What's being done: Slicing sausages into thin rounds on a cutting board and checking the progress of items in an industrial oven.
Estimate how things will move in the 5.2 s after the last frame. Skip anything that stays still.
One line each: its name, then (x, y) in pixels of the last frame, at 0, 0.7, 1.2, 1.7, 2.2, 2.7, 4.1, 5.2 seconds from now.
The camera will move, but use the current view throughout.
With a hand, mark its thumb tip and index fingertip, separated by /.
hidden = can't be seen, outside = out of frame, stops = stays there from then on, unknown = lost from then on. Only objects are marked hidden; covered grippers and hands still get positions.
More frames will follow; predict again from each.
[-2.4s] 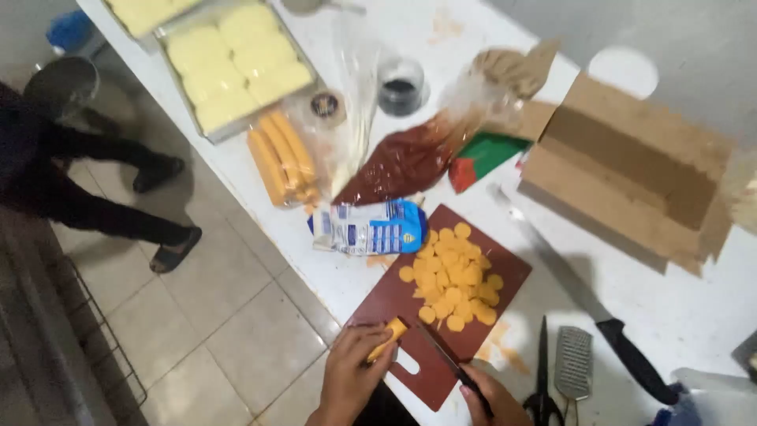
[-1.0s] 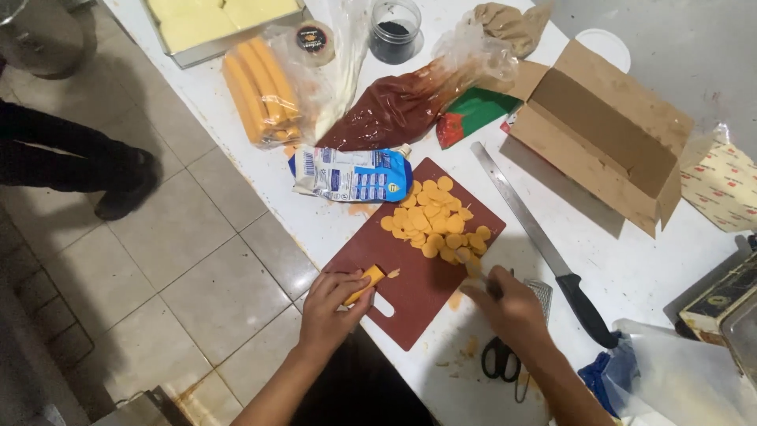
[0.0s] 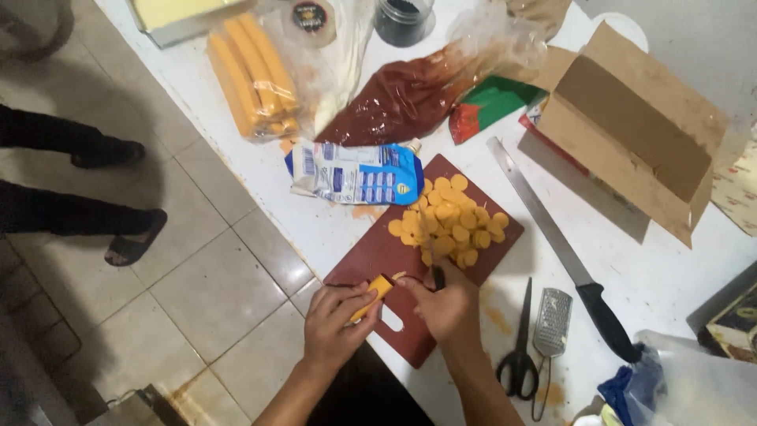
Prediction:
small black-handled knife: (434, 267) (470, 251) (468, 372) (506, 342) (537, 258) (464, 302) (405, 312) (420, 323)
orange sausage: (370, 297) (377, 286) (382, 280) (385, 282) stops
left hand: (377, 301)/(373, 292) (380, 292)/(379, 283) (386, 286)/(383, 279) (387, 287)/(385, 278) (387, 288)/(385, 278) (389, 283)/(382, 272) (396, 288)/(390, 280) (398, 283)/(390, 271)
right hand: (398, 278)/(427, 244) (440, 278)/(463, 279) (437, 376)/(449, 363) (483, 359)/(500, 370) (474, 280)/(491, 285) (470, 327)/(465, 310) (416, 350)/(420, 316) (437, 396)/(429, 332)

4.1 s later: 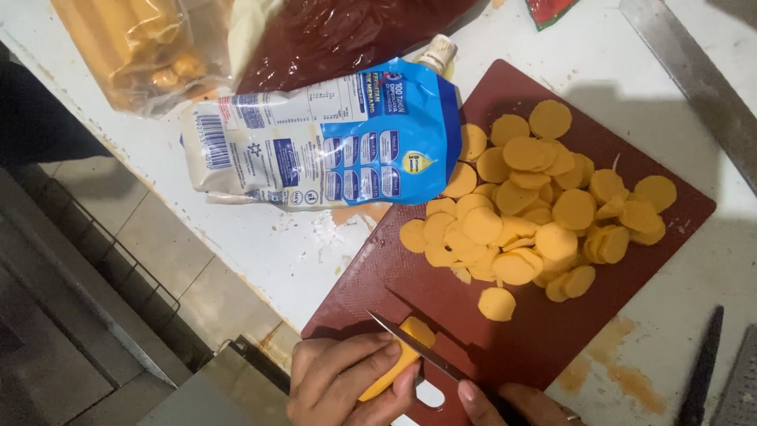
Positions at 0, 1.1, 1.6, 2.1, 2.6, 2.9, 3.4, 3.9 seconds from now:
small black-handled knife: (445, 364) (475, 360) (449, 369) (445, 364) (436, 358) (447, 361) (470, 378) (454, 370)
left hand: (416, 360)/(402, 350) (416, 357)/(394, 349) (412, 354)/(393, 350) (416, 352)/(391, 345) (409, 353)/(398, 351) (405, 356)/(382, 344) (407, 355)/(385, 351) (409, 355)/(385, 351)
right hand: outside/(469, 379) outside/(489, 385) outside/(474, 381) outside/(475, 379) (487, 413)/(450, 365) (496, 421)/(466, 375) outside/(492, 390) outside/(474, 380)

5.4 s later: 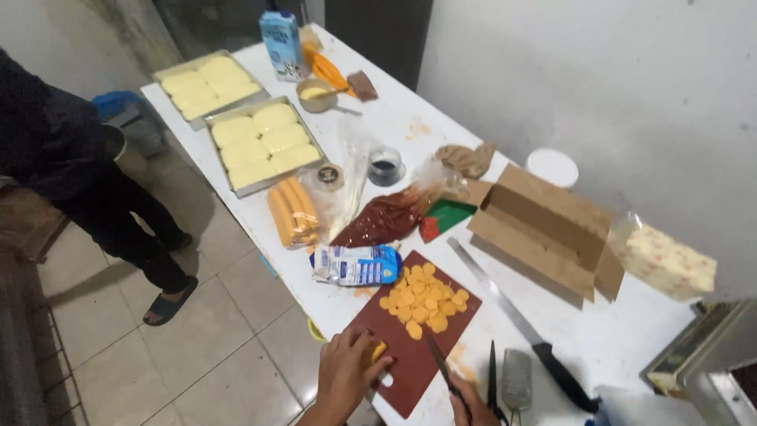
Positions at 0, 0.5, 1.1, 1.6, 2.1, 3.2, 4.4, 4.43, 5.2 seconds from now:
small black-handled knife: (444, 367) (431, 377) (452, 387) (401, 359) (388, 382) (389, 369) (400, 319) (400, 318) (392, 364)
right hand: (452, 393)/(448, 372) (440, 406)/(435, 380) (460, 418)/(455, 391) (426, 393)/(406, 360) outside/(398, 384) (416, 419)/(399, 369) (399, 336)/(398, 346) (400, 335)/(398, 345) (423, 409)/(400, 364)

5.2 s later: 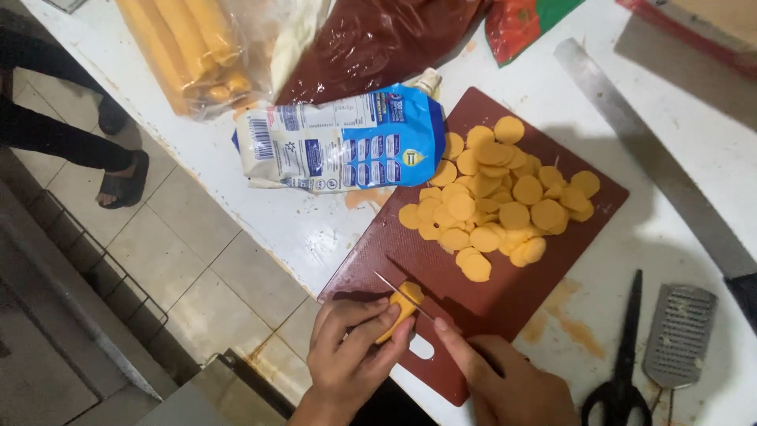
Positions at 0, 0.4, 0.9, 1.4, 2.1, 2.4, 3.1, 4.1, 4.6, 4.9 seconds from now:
small black-handled knife: (431, 317) (429, 318) (427, 318) (423, 312) (485, 320) (444, 333) (443, 335) (499, 315) (448, 315) (444, 318)
right hand: (487, 393)/(445, 322) (448, 393)/(443, 317) (441, 398)/(445, 318) (447, 386)/(441, 308) (527, 404)/(496, 332) outside/(461, 346) (474, 396)/(458, 340) (538, 377)/(516, 326) (495, 370)/(463, 324) (493, 363)/(458, 324)

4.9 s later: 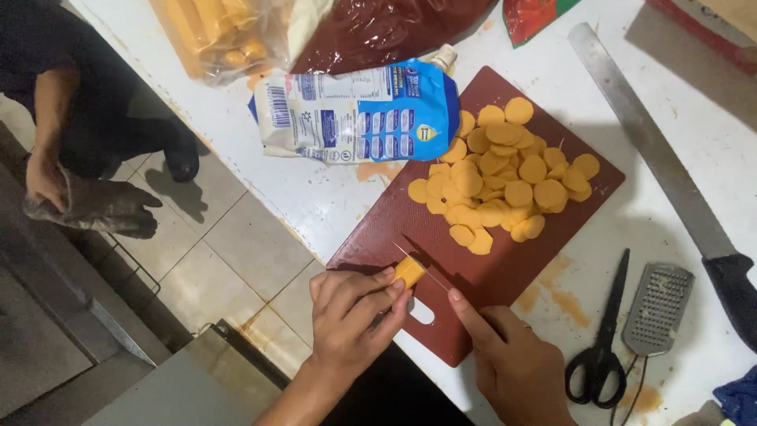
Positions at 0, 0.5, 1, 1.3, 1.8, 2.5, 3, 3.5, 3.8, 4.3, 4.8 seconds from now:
small black-handled knife: (445, 288) (439, 289) (439, 291) (441, 289) (435, 300) (437, 300) (441, 296) (459, 307) (440, 309) (434, 304) (432, 303)
right hand: (488, 329)/(459, 293) (483, 329)/(455, 292) (499, 337)/(452, 295) (505, 347)/(460, 293) (455, 358)/(453, 297) (462, 353)/(452, 297) (487, 363)/(458, 298) (489, 385)/(472, 311) (464, 376)/(456, 312) (457, 368)/(452, 302) (452, 372)/(448, 301)

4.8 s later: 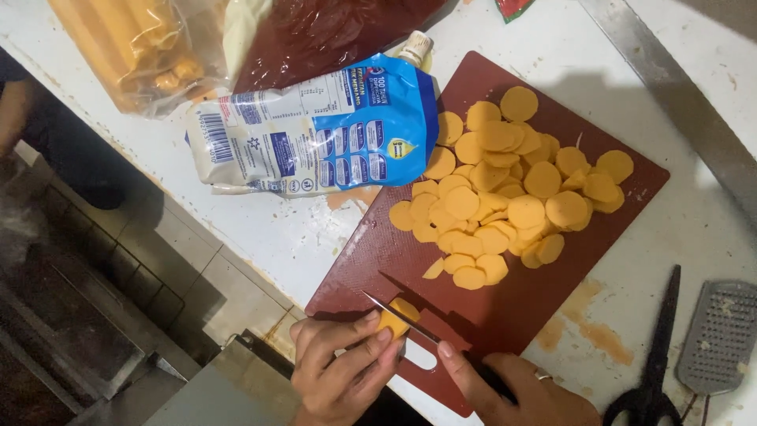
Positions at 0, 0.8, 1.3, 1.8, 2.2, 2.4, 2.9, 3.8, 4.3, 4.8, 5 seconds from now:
small black-handled knife: (433, 338) (442, 331) (450, 342) (437, 337) (429, 328) (432, 327) (494, 304) (546, 310) (498, 320) (440, 332) (437, 333)
orange sausage: (394, 319) (391, 318) (391, 322) (389, 322) (390, 320) (388, 321) (386, 327) (387, 325) (383, 333) (387, 326) (388, 327)
right hand: (461, 420)/(449, 339) (494, 413)/(459, 340) (481, 425)/(461, 340) outside/(452, 339) (483, 400)/(442, 331) (493, 403)/(448, 337) (549, 378)/(521, 315) (595, 384)/(550, 318) (538, 389)/(507, 332) (503, 402)/(458, 334) outside/(447, 337)

